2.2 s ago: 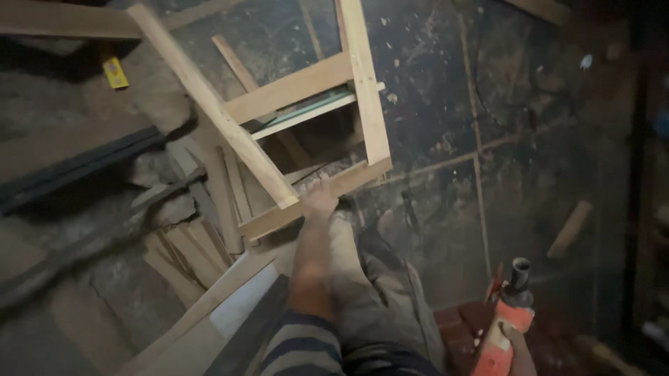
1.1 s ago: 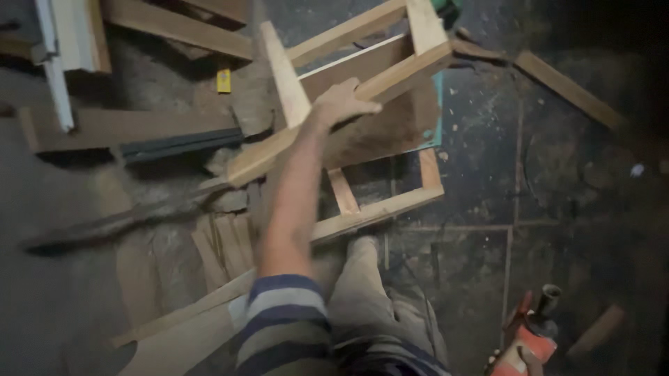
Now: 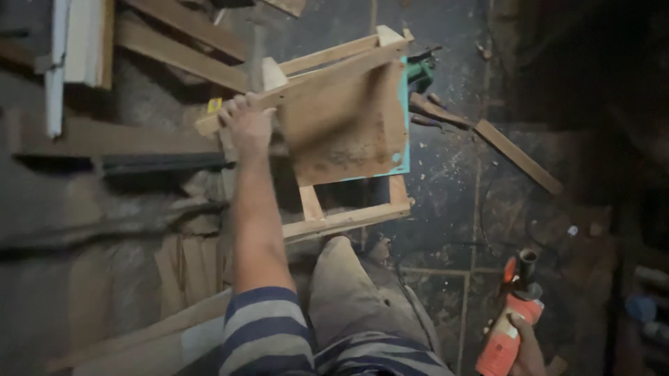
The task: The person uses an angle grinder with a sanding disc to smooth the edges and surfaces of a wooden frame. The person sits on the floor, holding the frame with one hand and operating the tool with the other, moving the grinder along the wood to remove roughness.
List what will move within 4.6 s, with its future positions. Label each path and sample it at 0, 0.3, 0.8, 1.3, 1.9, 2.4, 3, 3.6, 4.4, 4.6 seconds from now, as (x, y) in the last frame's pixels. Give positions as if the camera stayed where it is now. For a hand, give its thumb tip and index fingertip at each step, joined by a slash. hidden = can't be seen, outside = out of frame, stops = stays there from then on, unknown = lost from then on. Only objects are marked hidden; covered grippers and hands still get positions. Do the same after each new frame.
wooden chair frame: (334, 131) (331, 120) (327, 83) (343, 82) (352, 84) (349, 89) (345, 93) (341, 84) (367, 106) (377, 99)
orange angle grinder: (514, 319) (519, 331) (514, 328) (514, 329) (517, 338) (520, 346) (521, 353) (520, 372) (555, 364) (581, 343)
left hand: (274, 108)/(248, 93) (317, 162)/(309, 143) (327, 170)/(328, 169) (327, 147)/(329, 145) (304, 161)/(300, 142) (306, 166)/(299, 154) (330, 177)/(316, 158) (343, 173)/(338, 161) (402, 140)/(393, 138) (408, 143)/(395, 141)
right hand: (512, 308)/(495, 310) (519, 324)/(502, 320) (512, 324)/(498, 323) (517, 327)/(505, 323) (517, 335)/(505, 331) (520, 341)/(505, 341) (523, 346)/(506, 344) (523, 365)/(505, 361) (563, 356)/(541, 348) (583, 337)/(563, 334)

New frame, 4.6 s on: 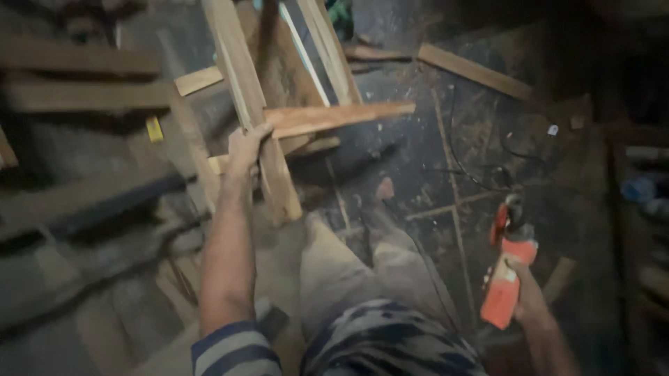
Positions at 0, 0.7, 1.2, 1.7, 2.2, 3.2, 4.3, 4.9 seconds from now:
wooden chair frame: (284, 89) (332, 121) (354, 123) (341, 154) stops
orange angle grinder: (510, 266) (584, 247) (605, 319) (563, 317) (424, 243) (302, 224) (269, 159) (279, 215)
left hand: (269, 125)/(265, 127) (343, 177)/(349, 175) (380, 171)/(394, 167) (438, 228)/(438, 225) (399, 299)/(413, 277) (288, 252)/(278, 245) (260, 191)/(253, 188) (270, 243)/(263, 242)
right hand: (510, 260)/(495, 262) (581, 242)/(565, 248) (590, 259)/(572, 262) (567, 313)/(547, 314) (428, 241)/(412, 247) (302, 249)/(314, 226) (277, 189)/(287, 164) (280, 242)/(288, 214)

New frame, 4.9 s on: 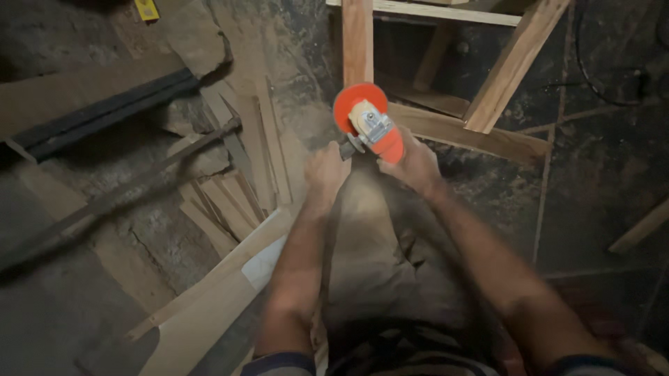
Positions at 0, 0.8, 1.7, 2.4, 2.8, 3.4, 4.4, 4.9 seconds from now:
orange angle grinder: (370, 124) (362, 141) (377, 139) (395, 126) (403, 141) (451, 138) (363, 91) outside
left hand: (346, 158)/(335, 154) (343, 171)/(331, 169) (352, 166)/(342, 158) (367, 165)/(354, 153) (369, 177)/(357, 164) (384, 246)/(380, 241) (344, 128)/(333, 120) (339, 0)/outside
right hand: (378, 164)/(391, 126) (372, 172)/(383, 144) (384, 172)/(396, 139) (400, 166)/(415, 127) (403, 178)/(425, 143) (434, 174)/(461, 146) (372, 130)/(385, 90) (379, 6)/outside

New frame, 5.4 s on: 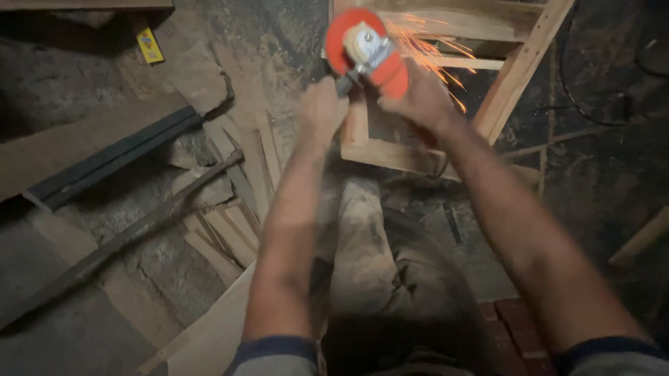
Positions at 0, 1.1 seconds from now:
orange angle grinder: (368, 54) (357, 188)
left hand: (342, 94)/(332, 91) (343, 218)/(330, 212)
right hand: (381, 102)/(398, 55) (371, 227)/(380, 194)

